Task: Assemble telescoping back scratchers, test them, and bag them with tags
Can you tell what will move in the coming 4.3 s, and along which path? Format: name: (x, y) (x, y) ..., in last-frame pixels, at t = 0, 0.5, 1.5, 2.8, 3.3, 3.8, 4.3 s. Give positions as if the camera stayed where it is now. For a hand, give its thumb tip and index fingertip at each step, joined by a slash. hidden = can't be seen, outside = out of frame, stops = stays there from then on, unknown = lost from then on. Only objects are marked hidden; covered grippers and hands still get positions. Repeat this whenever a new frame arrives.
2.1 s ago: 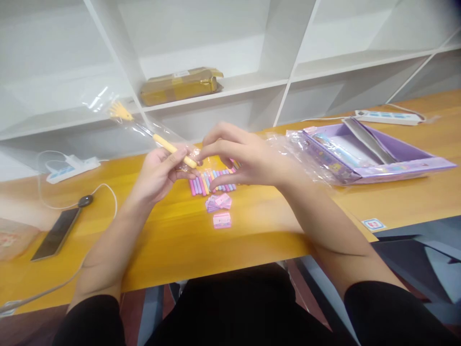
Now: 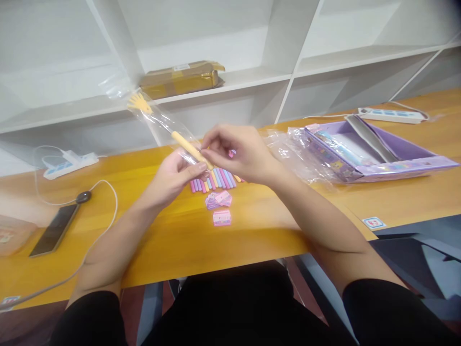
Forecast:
yellow back scratcher in clear bag: (166, 129) (159, 125) (140, 119) (139, 114) (144, 113) (160, 111) (163, 103)
left hand: (210, 168)/(204, 160) (208, 167)/(203, 154) (213, 176)/(207, 169) (204, 180)/(202, 187) (203, 187)/(213, 192) (202, 186)/(201, 194) (200, 178)/(202, 189)
right hand: (200, 154)/(206, 151) (205, 146)/(210, 144) (198, 168)/(215, 176) (197, 170)/(207, 185) (200, 171)/(214, 189) (205, 172)/(214, 191) (208, 181)/(214, 192)

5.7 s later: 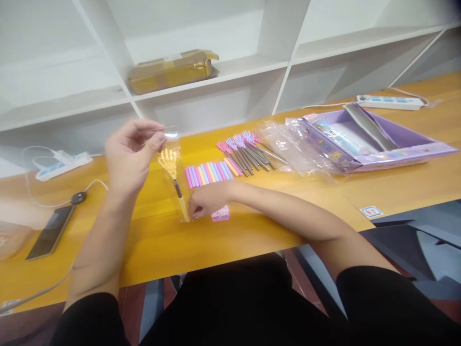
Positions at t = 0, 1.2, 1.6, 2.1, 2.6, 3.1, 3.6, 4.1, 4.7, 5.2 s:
yellow back scratcher in clear bag: (176, 183) (176, 184) (176, 185) (176, 186) (177, 186) (177, 185) (177, 186) (176, 185) (177, 186) (182, 190)
pink printed tag: hidden hidden hidden hidden hidden hidden hidden (212, 155) (193, 171) (200, 165)
pink printed tag: (220, 214) (221, 212) (218, 208) (215, 203) (224, 209) stops
left hand: (169, 134)/(162, 129) (159, 128)/(161, 156) (161, 130)/(162, 158) (164, 132)/(162, 158) (166, 132)/(166, 156) (166, 132)/(167, 156) (167, 133)/(166, 157) (166, 130)/(167, 158) (166, 135)/(171, 164) (168, 149)/(180, 171)
right hand: (197, 216)/(205, 219) (225, 216)/(221, 208) unknown

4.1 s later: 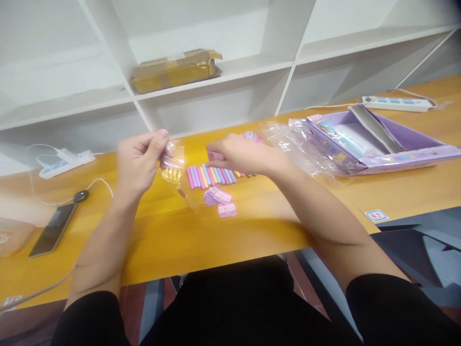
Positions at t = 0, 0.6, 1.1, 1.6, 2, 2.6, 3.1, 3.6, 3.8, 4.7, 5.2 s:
yellow back scratcher in clear bag: (178, 185) (179, 186) (184, 190) (190, 186) (184, 185) (184, 191) (184, 194) (186, 194) (185, 196) stops
pink printed tag: (215, 155) (196, 170) (203, 165) (207, 135) (213, 120) (195, 138) (184, 145) (185, 143) (185, 142) (180, 160) (179, 175)
left hand: (169, 129)/(169, 157) (169, 134)/(173, 163) (171, 148)/(183, 171) (183, 150)/(177, 156) (163, 134)/(171, 145) (170, 141)/(167, 149) (171, 144)/(165, 151) (170, 145)/(169, 149) (169, 143)/(169, 149) (177, 146)/(166, 167) (179, 143)/(167, 169)
right hand: (209, 163)/(218, 163) (198, 153)/(178, 142) (190, 163)/(196, 162) (189, 146)/(200, 149) (208, 124)/(198, 129) (204, 142)/(184, 143) (196, 151)/(185, 132) (197, 149)/(198, 137) (193, 150)/(193, 135) (197, 153)/(183, 153) (195, 163)/(175, 161)

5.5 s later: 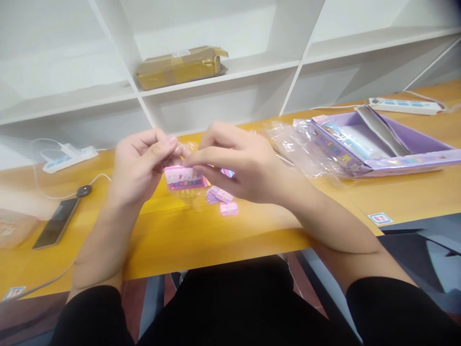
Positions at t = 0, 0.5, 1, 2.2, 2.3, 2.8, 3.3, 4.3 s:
yellow back scratcher in clear bag: (189, 196) (188, 195) (187, 187) (189, 181) (191, 181) (194, 180) stops
pink printed tag: (184, 177) (184, 172) (182, 164) (185, 159) (185, 159) (187, 161) stops
left hand: (183, 135)/(174, 157) (176, 133)/(168, 155) (174, 136)/(176, 151) (184, 163)/(183, 156) (189, 165)/(185, 152) (194, 169)/(185, 142) (197, 171)/(189, 151) (194, 168)/(188, 151)
right hand: (201, 163)/(184, 163) (190, 173)/(183, 139) (189, 171)/(179, 150) (182, 161)/(185, 156) (180, 162)/(189, 159) (176, 168)/(203, 166) (179, 172)/(201, 171) (188, 172)/(205, 170)

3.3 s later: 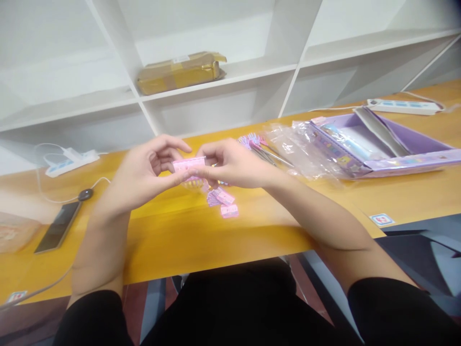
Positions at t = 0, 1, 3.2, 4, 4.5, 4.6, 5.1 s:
yellow back scratcher in clear bag: (197, 185) (197, 186) (336, 133) (333, 133) (344, 142) (347, 144) (347, 144)
pink printed tag: (189, 167) (190, 167) (322, 116) (319, 120) stops
pink claw on metal telescoping rod: hidden hidden hidden hidden hidden (274, 153) (264, 142)
left hand: (197, 174)/(190, 155) (195, 171)/(188, 154) (182, 176)/(182, 175) (183, 178)/(185, 177) (184, 179)/(186, 178) (186, 180)/(187, 178) (202, 190)/(192, 166)
right hand: (180, 176)/(202, 174) (189, 175)/(205, 173) (337, 132)/(333, 133) (321, 141)/(341, 140) unknown

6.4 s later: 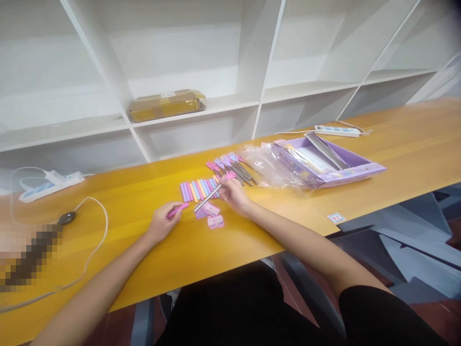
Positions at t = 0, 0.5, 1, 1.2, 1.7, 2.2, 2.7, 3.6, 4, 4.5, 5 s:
pink claw on metal telescoping rod: (215, 191) (211, 192) (211, 192) (210, 193) (205, 190) (204, 194) (204, 196) (204, 199) (204, 203) (204, 211) (203, 209)
pink handle grip: (178, 210) (174, 210) (176, 209) (176, 210) (175, 208) (172, 208) (172, 211) (172, 213) (175, 216) (181, 222) (179, 219)
left hand: (181, 210)/(184, 206) (179, 210)/(183, 206) (179, 210)/(185, 205) (177, 212)/(187, 206) (175, 209)/(183, 203) (171, 211)/(177, 206) (172, 212)/(178, 209) (175, 214)/(178, 212) (178, 216)/(182, 214) (185, 221)/(189, 218) (183, 219)/(186, 217)
right hand: (218, 181)/(225, 185) (217, 184)/(219, 186) (216, 185)/(218, 189) (215, 187)/(216, 192) (220, 176)/(220, 179) (215, 183)/(222, 189) (215, 185)/(222, 191) (213, 191)/(218, 196) (210, 198)/(216, 201) (206, 205)/(211, 207) (205, 205)/(209, 206)

